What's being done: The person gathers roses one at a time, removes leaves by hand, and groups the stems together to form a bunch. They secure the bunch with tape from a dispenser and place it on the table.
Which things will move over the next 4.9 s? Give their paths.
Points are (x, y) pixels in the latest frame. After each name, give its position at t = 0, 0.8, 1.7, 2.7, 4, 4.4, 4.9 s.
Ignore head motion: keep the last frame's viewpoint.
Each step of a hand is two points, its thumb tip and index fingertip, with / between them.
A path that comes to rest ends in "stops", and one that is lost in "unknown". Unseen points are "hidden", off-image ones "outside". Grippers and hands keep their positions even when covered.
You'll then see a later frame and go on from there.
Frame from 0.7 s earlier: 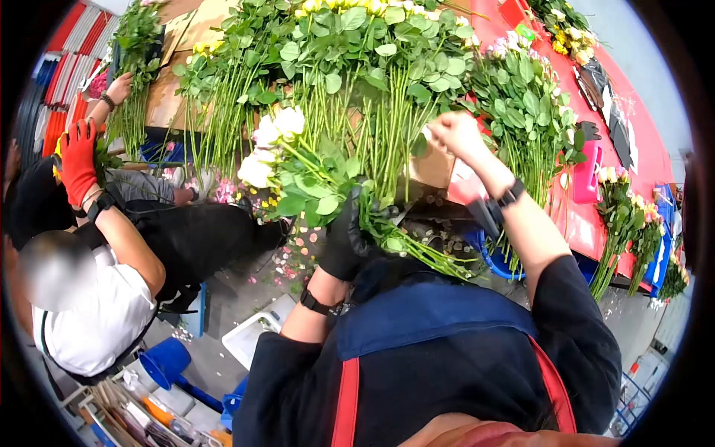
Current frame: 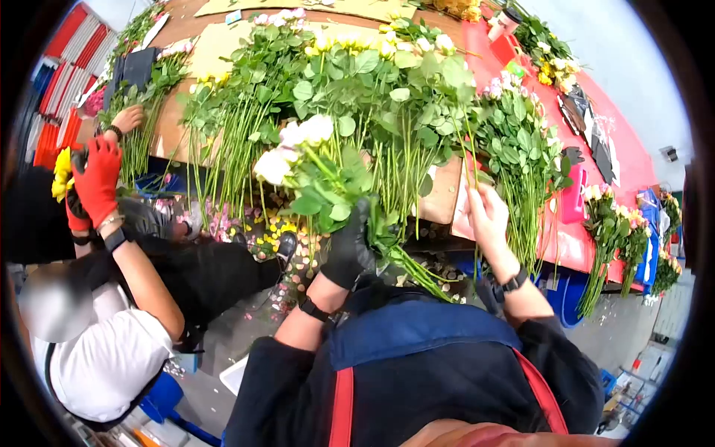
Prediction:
bunch of roses: (341, 196) (316, 228) (301, 230) (274, 242) (472, 242) (551, 268) (573, 241)
left hand: (356, 201)/(378, 198) (335, 239)/(349, 227) (313, 240)/(333, 227) (311, 260)/(309, 248) (493, 285)/(489, 246) (558, 293)/(559, 282) (583, 295)/(573, 291)
right hand: (471, 191)/(468, 185) (386, 234)/(391, 232) (431, 211)/(427, 207) (228, 121)/(251, 120) (530, 312)/(529, 306) (557, 327)/(564, 309) (581, 288)/(582, 276)

